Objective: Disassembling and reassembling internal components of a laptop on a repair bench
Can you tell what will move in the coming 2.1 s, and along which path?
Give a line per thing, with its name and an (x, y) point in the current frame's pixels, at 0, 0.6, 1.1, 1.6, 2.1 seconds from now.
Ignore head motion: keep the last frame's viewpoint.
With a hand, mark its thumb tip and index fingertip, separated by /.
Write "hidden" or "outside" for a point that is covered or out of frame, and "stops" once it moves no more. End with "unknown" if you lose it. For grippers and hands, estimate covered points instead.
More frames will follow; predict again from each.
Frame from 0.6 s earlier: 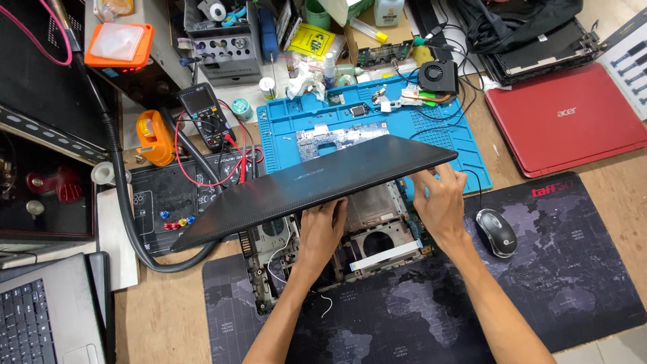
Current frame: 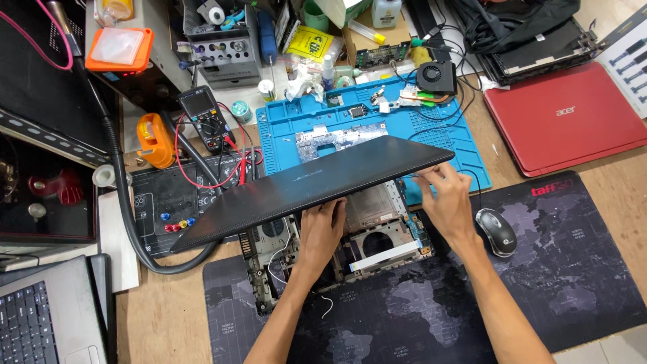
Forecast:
thin black laptop wire: hidden hidden hidden (372, 206) (341, 206)
left hand: (341, 202)/(344, 194) (340, 204)/(343, 197) (339, 204)/(343, 197) (339, 209)/(343, 203) (321, 226)/(330, 214)
right hand: (414, 178)/(412, 176) (410, 178)/(402, 178) (415, 174)/(408, 178) (388, 241)/(378, 231) (372, 255)/(359, 244)

